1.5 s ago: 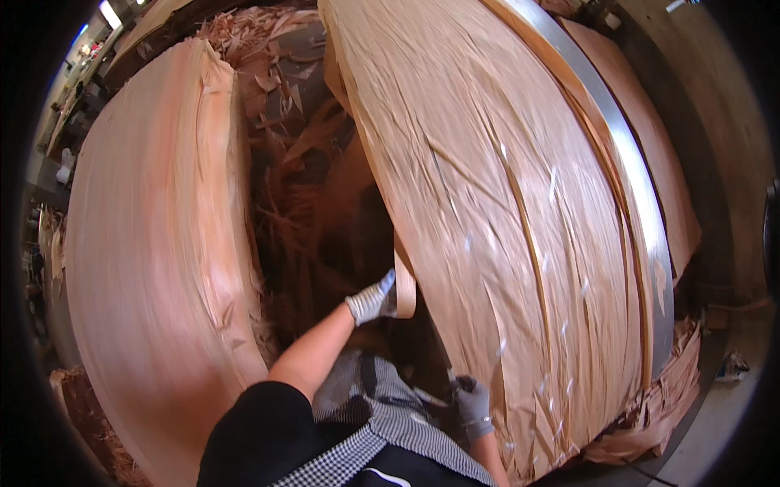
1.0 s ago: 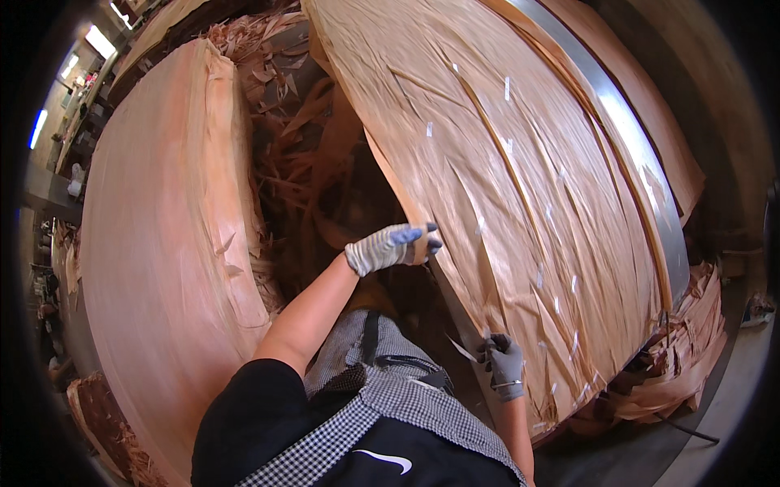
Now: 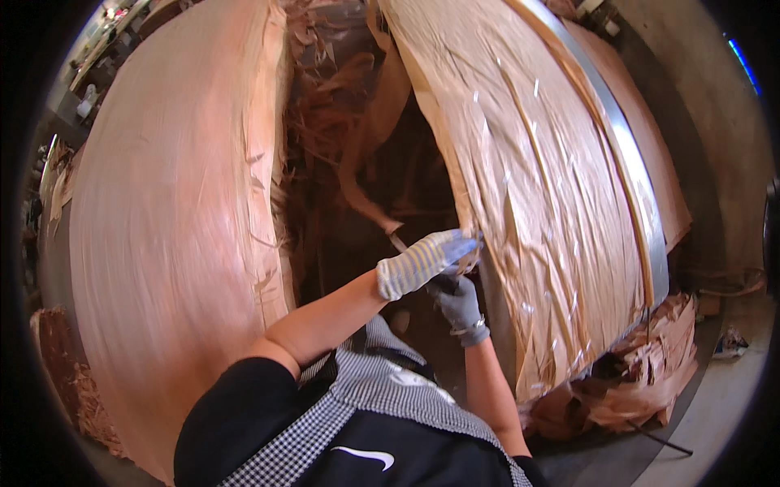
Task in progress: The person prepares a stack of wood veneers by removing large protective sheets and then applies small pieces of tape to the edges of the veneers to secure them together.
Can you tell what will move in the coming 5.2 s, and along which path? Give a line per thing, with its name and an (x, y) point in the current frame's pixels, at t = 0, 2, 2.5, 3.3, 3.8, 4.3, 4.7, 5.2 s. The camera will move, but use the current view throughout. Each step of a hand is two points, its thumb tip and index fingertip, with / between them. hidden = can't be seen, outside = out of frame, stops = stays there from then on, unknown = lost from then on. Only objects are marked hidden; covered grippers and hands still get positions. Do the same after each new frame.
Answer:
long narrow veneer strip: (436, 128) (443, 147) (479, 200) (420, 217) (533, 243) (540, 234) (504, 206) (498, 203)
black-handled knife: (441, 286) (569, 332) (569, 319) (565, 346) (588, 423) (604, 458) (617, 416) (646, 359)
white tape strip: hidden (569, 298) (568, 295) (576, 313) (588, 407) (601, 450) (615, 403) (648, 346)
left hand: (464, 238)/(479, 240) (371, 154)/(400, 147) (467, 285)/(480, 292) (433, 249)/(428, 236) (536, 312)/(531, 288) (539, 286)/(535, 282) (493, 285)/(488, 285) (483, 291)/(474, 289)
right hand: (429, 288)/(428, 280) (590, 289)/(584, 287) (586, 283)/(581, 281) (578, 312)/(575, 305) (621, 405)/(619, 399) (619, 449)/(619, 446) (628, 398)/(626, 396) (651, 342)/(650, 342)

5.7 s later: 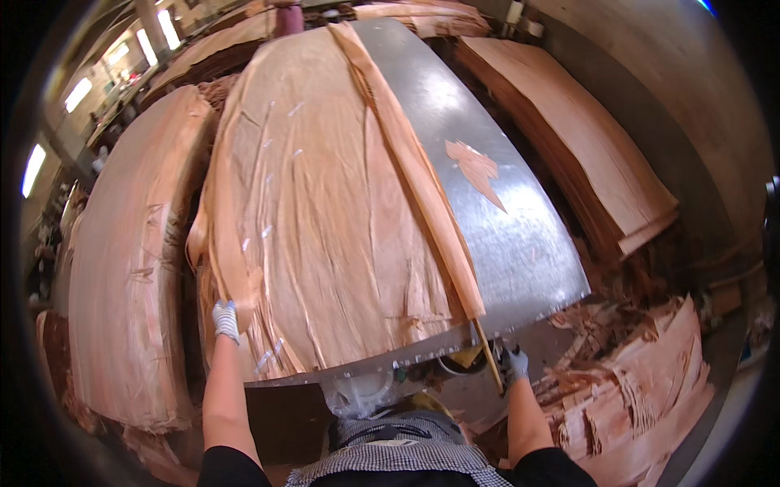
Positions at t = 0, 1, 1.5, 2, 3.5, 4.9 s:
long narrow veneer strip: (221, 207) (217, 206) (220, 211) (212, 226) (222, 205) (222, 209)
large taped veneer sheet: (317, 183) (317, 183) (317, 183) (317, 183) (317, 183) (308, 167)
black-handled knife: (502, 363) (521, 356) (524, 358) (400, 309) hidden hidden
wooden rod wrapped in veneer: (412, 164) (412, 164) (412, 164) (412, 164) (412, 164) (405, 135)
left hand: (230, 300)/(231, 301) (242, 310)/(247, 310) (239, 308)/(240, 308) (270, 311)/(249, 306) (298, 322)/(277, 309) (293, 330)/(277, 316)
right hand: (504, 346)/(504, 352) (524, 322)/(522, 326) (522, 320)/(520, 329) (394, 304)/(387, 278) (498, 340)/(505, 322) (472, 310)/(494, 295)

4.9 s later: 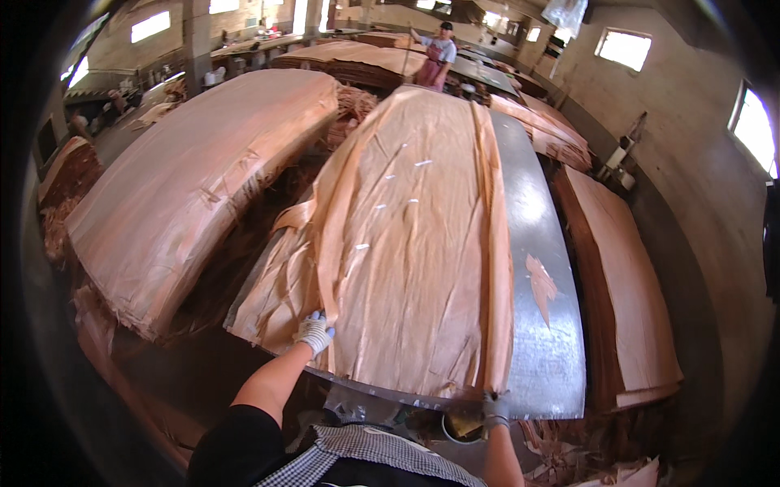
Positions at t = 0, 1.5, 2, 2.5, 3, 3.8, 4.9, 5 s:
long narrow veneer strip: (335, 201) (350, 192) (352, 190) (323, 196) (299, 204) (286, 201) (280, 232) (279, 235)
large taped veneer sheet: (408, 213) (423, 204) (429, 206) (422, 216) (414, 226) (410, 221) (396, 235) (395, 235)
wooden rod wrapped in veneer: (497, 231) (509, 232) (520, 230) (515, 235) (515, 237) (515, 234) (509, 234) (508, 234)
left hand: (332, 331)/(324, 312) (342, 312)/(333, 291) (345, 321)/(338, 299) (274, 278)/(273, 267) (248, 292)/(248, 286) (225, 285)/(229, 271) (243, 311)/(237, 289) (250, 315)/(239, 294)
right hand: (484, 392)/(506, 388) (487, 374)/(494, 373) (496, 383)/(502, 380) (514, 389)/(519, 382) (517, 394)/(524, 394) (514, 397)/(518, 396) (520, 408)/(522, 401) (519, 408)/(520, 401)

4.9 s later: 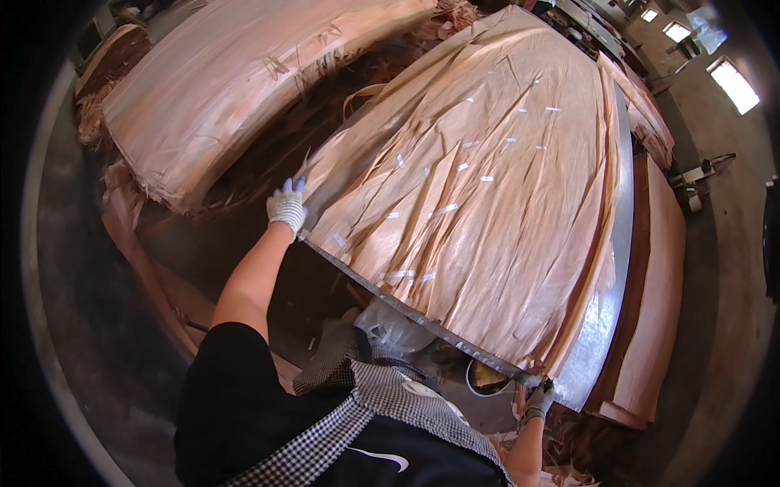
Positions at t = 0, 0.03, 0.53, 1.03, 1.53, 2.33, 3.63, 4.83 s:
long narrow veneer strip: (366, 122) (364, 124) (362, 129) (364, 113) (358, 108) (391, 120) (399, 125) (395, 131)
large taped veneer sheet: (487, 158) (486, 158) (440, 150) stops
black-handled knife: hidden hidden hidden (509, 436) (518, 410) (454, 417) (298, 268) (296, 258)
wooden rod wrapped in veneer: (607, 213) (606, 212) (597, 258) stops
left hand: (301, 204)/(299, 177) (308, 209)/(299, 182) (301, 218)/(298, 197) (301, 221)/(295, 211) (297, 227)/(286, 206) (305, 221)/(306, 217) (314, 198)/(319, 195) (287, 191)/(290, 195)
right hand: (541, 381)/(544, 375) (539, 381)/(543, 374) (537, 401)/(542, 397) (527, 418)/(527, 418) (539, 392)/(536, 394) (457, 406)/(463, 408) (314, 253)/(312, 261) (314, 245)/(313, 252)

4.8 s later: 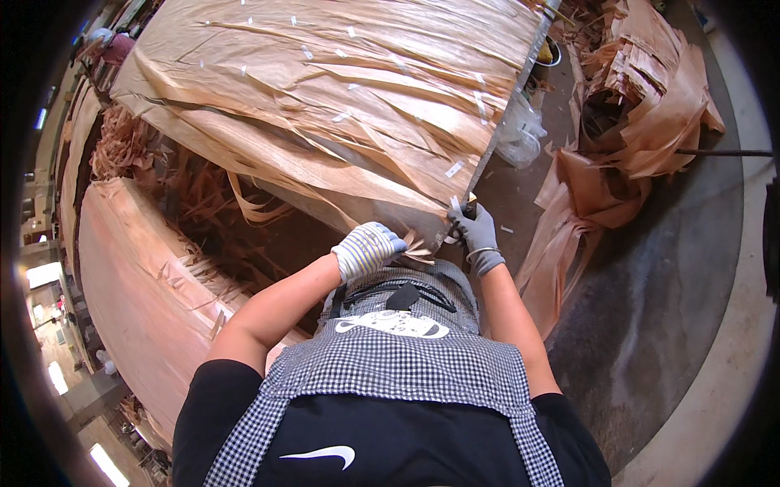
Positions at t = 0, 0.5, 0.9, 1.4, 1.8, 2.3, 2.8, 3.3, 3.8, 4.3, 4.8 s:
long narrow veneer strip: (274, 164) (256, 160) (261, 162) (275, 152) (270, 160) (260, 162) (237, 162) (265, 112) (265, 112) (265, 112) (153, 118)
black-handled knife: (467, 231) (460, 236) (488, 271) (486, 257) (451, 243) (484, 267) (524, 285) hidden hidden hidden (128, 146)
white tape strip: (455, 213) (466, 240) (474, 261) (477, 250) (421, 209) (465, 257) (517, 268) (337, 248) (154, 221) (124, 158) (132, 134)
left hand: (394, 256)/(398, 250) (374, 219)/(377, 187) (397, 235)/(405, 204) (396, 221)/(402, 195) (387, 236)/(395, 203) (358, 226)/(355, 195) (351, 214)/(346, 185) (246, 226)/(240, 208) (192, 243)/(186, 232) (148, 188)/(146, 176) (157, 110)/(156, 94)
right hand: (449, 213)/(456, 213) (457, 228)/(460, 221) (486, 241)/(486, 243) (480, 248)/(481, 246) (436, 212)/(434, 215) (481, 227)/(476, 227) (518, 266)/(516, 261) (403, 300)/(399, 293) (153, 227)/(157, 222) (122, 160)/(125, 158) (130, 138)/(133, 135)

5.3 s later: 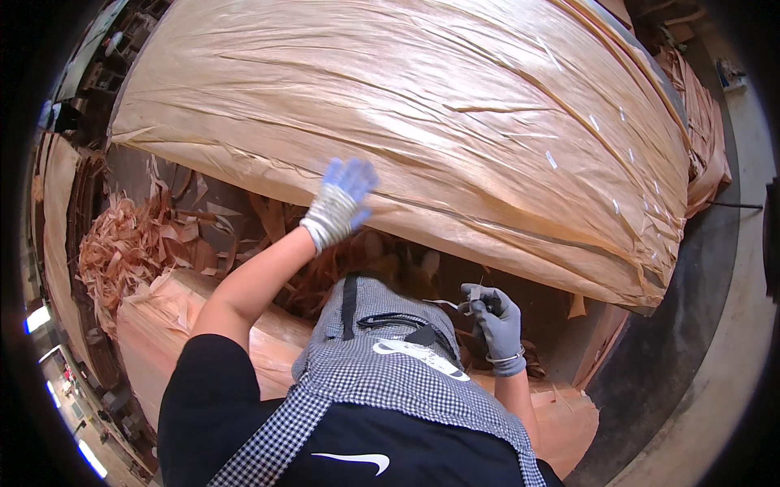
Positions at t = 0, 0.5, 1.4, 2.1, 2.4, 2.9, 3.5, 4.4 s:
long narrow veneer strip: (384, 213) (375, 218) (379, 222) (465, 240) (478, 243) (471, 249) (478, 251) (532, 259)
black-handled knife: (480, 319) (457, 278) (418, 236) (539, 325) (565, 320) (572, 242) (558, 260) (605, 364)
white tape strip: (466, 301) (444, 258) (413, 222) (533, 309) (562, 304) (561, 229) (548, 253) (607, 354)
left hand: (368, 219)/(376, 185) (389, 234)/(402, 207) (392, 231)/(407, 211) (518, 274)/(538, 260) (531, 250)/(544, 224) (529, 251)/(540, 221) (539, 253)/(558, 235) (580, 295)/(598, 283)
right hand: (475, 300)/(471, 295) (447, 263)/(446, 263) (413, 222)/(415, 226) (535, 309)/(531, 311) (563, 306)/(561, 308) (565, 237)/(562, 239) (549, 254)/(550, 258) (611, 349)/(605, 351)

